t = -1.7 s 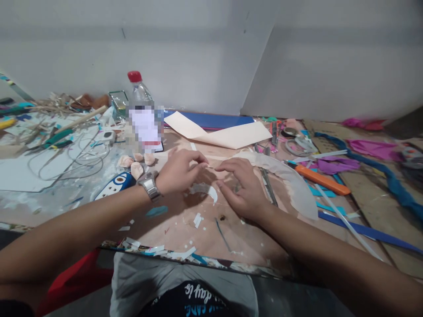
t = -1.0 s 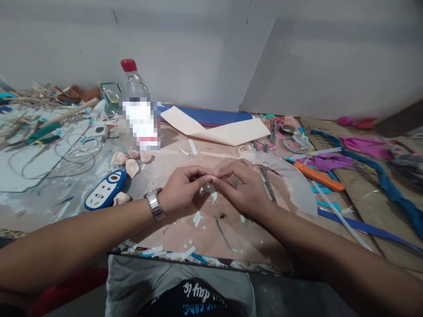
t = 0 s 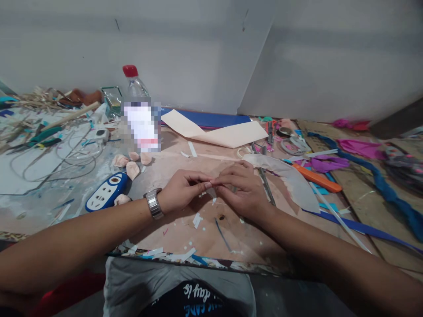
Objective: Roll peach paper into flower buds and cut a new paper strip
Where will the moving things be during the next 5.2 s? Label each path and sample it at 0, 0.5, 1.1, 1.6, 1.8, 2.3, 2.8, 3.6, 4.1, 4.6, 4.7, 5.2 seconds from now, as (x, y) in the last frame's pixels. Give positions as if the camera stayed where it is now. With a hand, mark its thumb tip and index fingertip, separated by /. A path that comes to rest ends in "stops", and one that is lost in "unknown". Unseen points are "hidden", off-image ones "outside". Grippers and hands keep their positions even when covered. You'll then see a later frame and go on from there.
thin peach crepe paper strip: (279, 168) (277, 168) (277, 166) (276, 167) (277, 167) (278, 170) (280, 169) (272, 171) (273, 171) (271, 171) (271, 171) (275, 171)

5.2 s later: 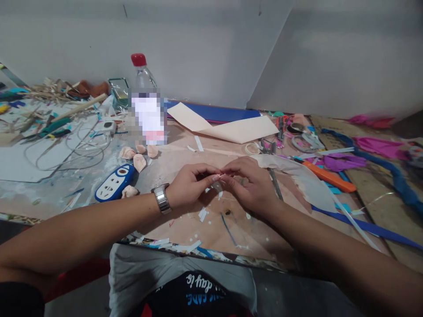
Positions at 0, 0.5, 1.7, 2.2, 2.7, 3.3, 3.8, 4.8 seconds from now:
thin peach crepe paper strip: (290, 167) (286, 168) (285, 168) (292, 170) (291, 170) (292, 174) (297, 177) (293, 176)
left hand: (224, 176)/(223, 176) (220, 175)/(215, 166) (220, 176)/(218, 169) (220, 176)/(221, 174) stops

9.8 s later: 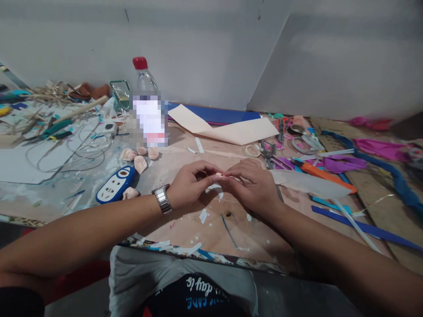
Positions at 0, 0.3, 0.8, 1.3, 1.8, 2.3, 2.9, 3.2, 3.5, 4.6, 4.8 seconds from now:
thin peach crepe paper strip: (292, 180) (291, 180) (291, 180) (294, 181) (287, 181) (289, 182) (285, 179) (287, 179) (287, 178) (281, 177) (280, 177)
left hand: (224, 176)/(222, 175) (226, 179)/(224, 176) (221, 176)/(223, 174) (223, 179)/(233, 177) (224, 176)/(223, 175) stops

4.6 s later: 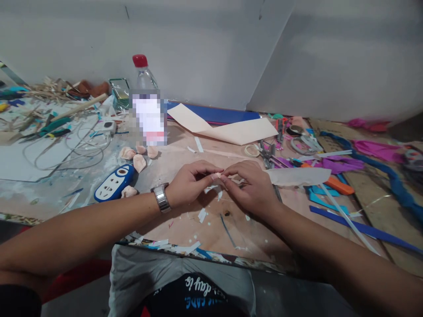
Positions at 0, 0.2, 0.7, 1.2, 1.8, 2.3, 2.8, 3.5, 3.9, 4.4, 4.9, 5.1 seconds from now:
thin peach crepe paper strip: (280, 177) (279, 177) (276, 176) (276, 174) (259, 156) (246, 153) (249, 152) (248, 154) (250, 155) (259, 164) stops
left hand: (223, 176)/(224, 174) (222, 175)/(223, 172) (223, 174)/(221, 173) (221, 173)/(223, 173) (220, 175)/(230, 172) (219, 177)/(225, 159) (221, 179)/(223, 169) (221, 173)/(218, 170) (220, 174)/(218, 169) (222, 174)/(219, 172) (224, 175)/(217, 179) (221, 173)/(215, 177)
right hand: (220, 178)/(223, 178) (220, 177)/(223, 178) (220, 177)/(222, 178) (219, 177)/(221, 176) (219, 178)/(223, 177) (219, 178)/(217, 174) (217, 182)/(221, 175) (220, 179)/(221, 176) (220, 178)/(217, 173) (225, 176)/(218, 170) (226, 176)/(221, 171) (227, 176)/(222, 171)

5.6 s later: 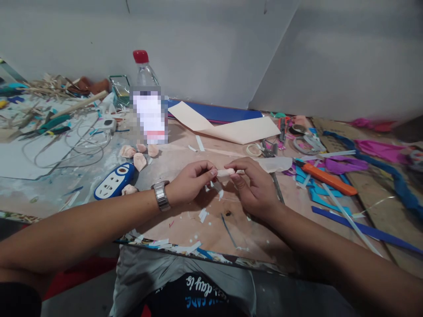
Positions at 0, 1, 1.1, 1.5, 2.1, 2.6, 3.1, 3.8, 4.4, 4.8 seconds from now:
thin peach crepe paper strip: (263, 165) (261, 162) (262, 158) (270, 161) (255, 151) (242, 159) (235, 157) (244, 155) (230, 176) (232, 175)
left hand: (223, 169)/(215, 179) (221, 172)/(220, 169) (224, 175)/(221, 171) (224, 178)/(219, 169) (225, 181)/(223, 178) (227, 184)/(224, 182) (226, 181)/(223, 182) (224, 174)/(221, 177) (223, 176)/(225, 181) (223, 173)/(219, 176)
right hand: (232, 174)/(226, 169) (225, 175)/(222, 172) (222, 177)/(220, 174) (221, 184)/(221, 177) (219, 187)/(228, 181) (220, 185)/(231, 184) (220, 186)/(227, 180) (223, 178)/(228, 180) (222, 182)/(220, 172) (229, 176)/(230, 171)

